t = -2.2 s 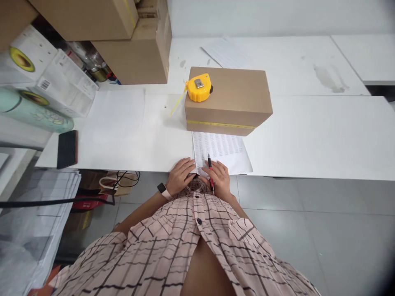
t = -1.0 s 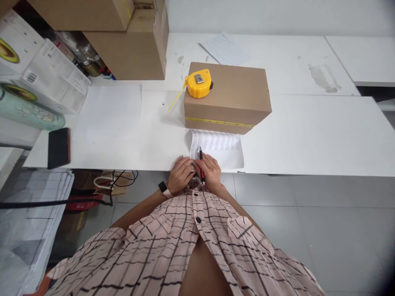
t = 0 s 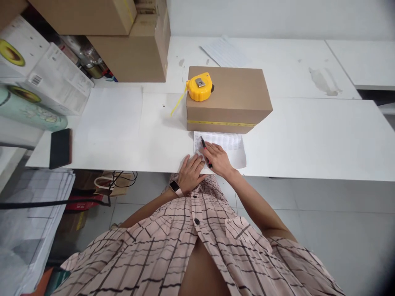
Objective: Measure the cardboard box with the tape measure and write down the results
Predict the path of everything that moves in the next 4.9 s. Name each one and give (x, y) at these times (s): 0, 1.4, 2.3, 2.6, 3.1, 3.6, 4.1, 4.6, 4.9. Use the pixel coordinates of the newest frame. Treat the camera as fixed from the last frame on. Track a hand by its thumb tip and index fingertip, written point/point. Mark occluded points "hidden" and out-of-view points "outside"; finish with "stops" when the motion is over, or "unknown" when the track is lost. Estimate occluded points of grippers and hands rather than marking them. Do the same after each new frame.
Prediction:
cardboard box with yellow tape: (229, 99) (229, 99) (234, 89) (236, 80) (238, 71) stops
red and black pen: (206, 153) (214, 142) (210, 149) (209, 149) (241, 138) (246, 134) (246, 141) (240, 144) (221, 153)
printed record sheet: (221, 150) (218, 143) (219, 145) (219, 141) (219, 142) (219, 141) (220, 140) (222, 137) (222, 137)
left hand: (208, 175)/(206, 162) (208, 174)/(206, 165) (213, 96)/(205, 50) (217, 91)/(221, 46) (203, 117)/(191, 103) (206, 157)/(199, 139) (196, 165)/(198, 151) (206, 168)/(208, 163) (209, 170)/(211, 162)
right hand: (205, 157)/(198, 153) (206, 149)/(204, 142) (208, 153)/(203, 151) (209, 153)/(203, 151) (234, 137)/(233, 132) (238, 134)/(239, 129) (239, 142)/(238, 137) (242, 141)/(232, 131) (207, 145)/(207, 150)

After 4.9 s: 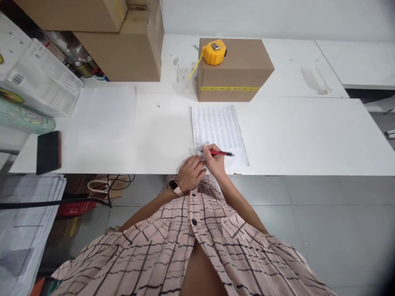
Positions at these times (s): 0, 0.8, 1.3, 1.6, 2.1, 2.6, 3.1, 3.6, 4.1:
right hand: (204, 145)/(204, 151) (206, 149)/(210, 155) stops

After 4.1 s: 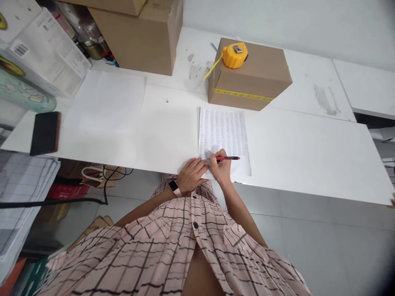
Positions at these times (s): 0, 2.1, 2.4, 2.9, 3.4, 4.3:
cardboard box with yellow tape: (249, 76) (278, 120) (282, 121) stops
yellow tape measure: (235, 55) (235, 55) (210, 96) (219, 132) (209, 137) (176, 84)
red and black pen: (225, 158) (293, 143) (229, 161) (218, 155) stops
left hand: (209, 180)/(208, 166) (207, 104)/(189, 82) (219, 117)/(214, 76) (239, 140)/(232, 103) (222, 138)/(219, 110) (179, 66)/(177, 72)
right hand: (212, 154)/(216, 160) (284, 131)/(280, 132) (233, 160)/(232, 156) (257, 148)/(240, 144) (264, 139)/(261, 145) (276, 96)/(275, 100)

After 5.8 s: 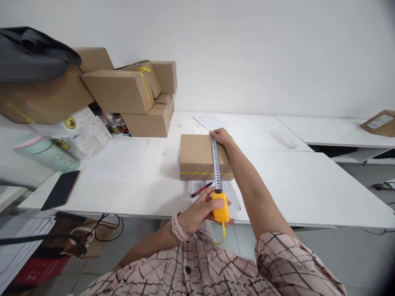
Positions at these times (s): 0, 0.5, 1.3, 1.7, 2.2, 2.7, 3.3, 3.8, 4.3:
cardboard box with yellow tape: (206, 156) (206, 156) (215, 154) (213, 146) (210, 145) (209, 145) (208, 148) (209, 158) (210, 152)
yellow tape measure: (220, 206) (222, 191) (175, 153) (204, 191) (213, 204) (218, 203) (183, 189) (177, 173) (181, 172)
left hand: (227, 201)/(223, 193) (227, 185)/(226, 187) (178, 150)/(177, 145) (209, 192)/(205, 180) (220, 205)/(215, 194) (225, 208)/(216, 194) (188, 200)/(184, 176) (182, 177)/(176, 164) (186, 176)/(180, 165)

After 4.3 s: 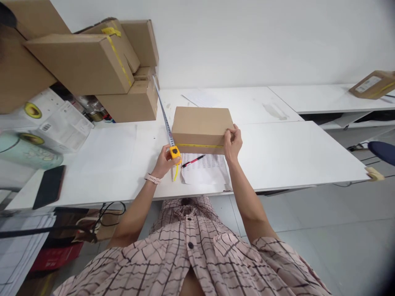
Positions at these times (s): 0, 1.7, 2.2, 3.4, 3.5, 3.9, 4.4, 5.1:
yellow tape measure: (175, 155) (195, 119) (198, 123) stops
red and black pen: (193, 160) (193, 160) (193, 160) (216, 156) (211, 158) (204, 160) (203, 158) (201, 158)
left hand: (180, 157)/(173, 147) (197, 127)/(199, 115) (200, 125)/(194, 112) (195, 163)/(196, 157) (204, 182)/(207, 177) (210, 194)/(209, 179) stops
right hand: (228, 131)/(227, 129) (230, 122)/(229, 118) (230, 122)/(229, 119) (219, 162)/(219, 161) (212, 163)/(213, 163) (206, 168)/(208, 169) (206, 168)/(210, 172) (206, 168)/(210, 172)

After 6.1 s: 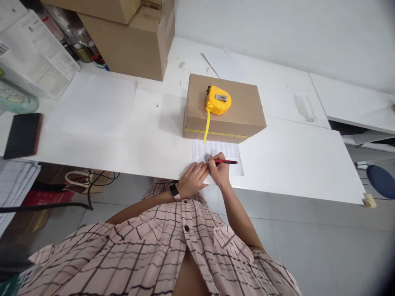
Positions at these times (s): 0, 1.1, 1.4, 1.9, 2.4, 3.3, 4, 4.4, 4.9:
yellow tape measure: (218, 100) (218, 100) (218, 100) (218, 100) (218, 100) (218, 100) (218, 103) (223, 104) (217, 135)
red and black pen: (223, 161) (224, 161) (224, 161) (226, 160) (225, 160) (232, 167) (223, 159) stops
left hand: (207, 185)/(210, 169) (208, 184)/(209, 168) (208, 184)/(209, 169) (207, 184)/(209, 168) (207, 184)/(209, 168) (206, 184)/(208, 169) (223, 113)/(214, 86) (232, 112)/(222, 89) (222, 129)/(228, 132)
right hand: (211, 157)/(214, 163) (212, 157)/(215, 162) (212, 157)/(215, 162) (213, 157)/(216, 163) (213, 156)/(216, 162) (228, 158)/(227, 156) (232, 162)/(233, 155) (239, 161)/(236, 154) (252, 131)/(232, 141)

